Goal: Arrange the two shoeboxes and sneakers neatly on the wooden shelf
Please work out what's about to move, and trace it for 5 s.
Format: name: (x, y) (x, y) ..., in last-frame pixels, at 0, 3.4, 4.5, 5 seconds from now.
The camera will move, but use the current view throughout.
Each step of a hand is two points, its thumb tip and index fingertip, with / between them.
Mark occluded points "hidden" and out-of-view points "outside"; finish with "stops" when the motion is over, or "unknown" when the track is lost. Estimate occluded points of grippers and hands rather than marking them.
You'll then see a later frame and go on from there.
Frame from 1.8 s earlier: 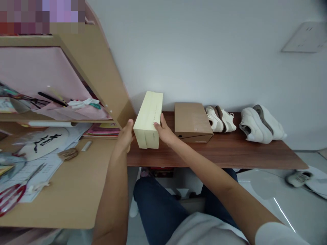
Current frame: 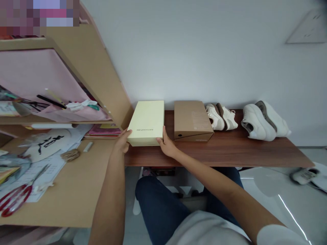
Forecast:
brown shoebox: (193, 120) (185, 116) (187, 115) (184, 119)
left hand: (132, 131)/(132, 128) (170, 115)/(175, 114) (175, 120)/(171, 118) (174, 125)/(170, 120)
right hand: (156, 138)/(164, 125) (194, 114)/(196, 103) (211, 120)/(201, 122) (204, 125)/(197, 126)

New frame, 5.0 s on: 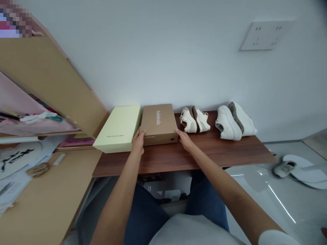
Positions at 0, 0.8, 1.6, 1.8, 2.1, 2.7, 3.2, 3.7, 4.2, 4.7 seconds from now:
small cream sneaker: (188, 121) (188, 121) (187, 119) (187, 117) (184, 119) (181, 119) (182, 119) stops
small cream sneaker: (201, 120) (201, 120) (204, 119) (203, 117) (196, 118) (193, 119) (193, 118) (195, 120) stops
large white sneaker: (243, 120) (243, 120) (243, 120) (243, 120) (243, 120) (243, 120) (243, 120) (244, 119) (247, 121) (237, 119)
left hand: (146, 132)/(144, 127) (174, 138)/(165, 126) (193, 129)/(190, 124) (192, 130)/(191, 125) (189, 132)/(189, 127) (187, 130)/(188, 126) (194, 125)/(195, 120) (229, 140)/(224, 133) (233, 136)/(229, 133) (235, 136)/(234, 132)
right hand: (176, 130)/(171, 131) (203, 126)/(204, 122) (204, 127)/(204, 122) (201, 127)/(201, 121) (198, 130)/(197, 124) (194, 130)/(192, 124) (198, 125)/(195, 120) (250, 128)/(253, 124) (246, 132)/(250, 128) (240, 133)/(242, 129)

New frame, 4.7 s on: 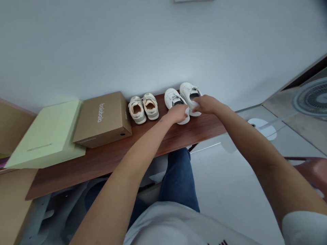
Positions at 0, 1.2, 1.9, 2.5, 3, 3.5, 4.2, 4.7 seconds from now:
small cream sneaker: (137, 110) (137, 110) (137, 110) (137, 110) (136, 109) (146, 109) stops
small cream sneaker: (150, 107) (150, 107) (150, 107) (150, 107) (149, 105) (162, 104) stops
large white sneaker: (176, 104) (177, 101) (175, 104) (175, 104) (175, 104) (175, 104) (177, 100) (182, 101)
large white sneaker: (191, 98) (192, 98) (190, 100) (190, 100) (190, 100) (190, 100) (191, 95) (197, 96)
left hand: (187, 117)/(187, 113) (187, 114)/(187, 108) (165, 132)/(166, 122) (144, 175)/(151, 174) (143, 117)/(136, 112) (144, 113)/(144, 113) (189, 111)/(183, 106) (185, 114)/(183, 114)
right hand: (194, 113)/(196, 107) (196, 112)/(195, 106) (178, 123)/(175, 117) (163, 157)/(160, 153) (148, 117)/(151, 108) (163, 109)/(167, 106) (193, 106)/(199, 99) (210, 100)/(211, 101)

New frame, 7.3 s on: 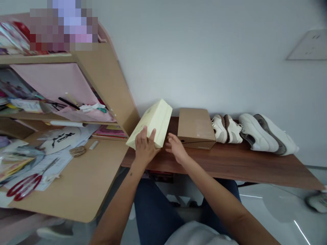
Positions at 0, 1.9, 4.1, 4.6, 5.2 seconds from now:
left hand: (161, 145)/(155, 130) (135, 132)/(137, 132) unknown
right hand: (166, 138)/(165, 132) (160, 131)/(169, 123) (156, 124)/(163, 123) unknown

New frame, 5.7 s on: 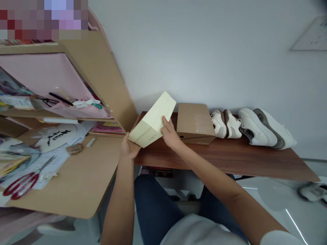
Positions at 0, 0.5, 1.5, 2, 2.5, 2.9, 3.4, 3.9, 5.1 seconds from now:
pale yellow shoebox: (153, 120) (144, 120) (146, 122) stops
brown shoebox: (195, 123) (195, 123) (195, 123) (195, 123) (192, 122) (190, 117) (183, 118) (188, 120) (194, 118)
left hand: (129, 133)/(133, 130) (123, 129)/(125, 125) (132, 132)/(131, 127) (163, 121)/(155, 111) (172, 124)/(174, 126) (170, 119)/(173, 119) (176, 114)/(171, 108) unknown

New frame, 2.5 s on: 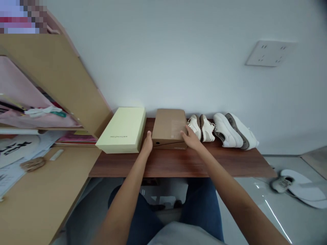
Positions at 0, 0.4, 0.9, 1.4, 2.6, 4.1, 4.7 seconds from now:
brown shoebox: (169, 128) (166, 124) (158, 125) (161, 127) (169, 125) (162, 127) (163, 127)
left hand: (149, 131)/(153, 133) (144, 126)/(149, 126) (148, 122)/(145, 116) unknown
right hand: (180, 132)/(182, 124) (178, 132)/(180, 126) (172, 136)/(169, 132) (170, 126)/(173, 119) (184, 127)/(183, 120) (177, 134)/(178, 128) (211, 139)/(212, 133)

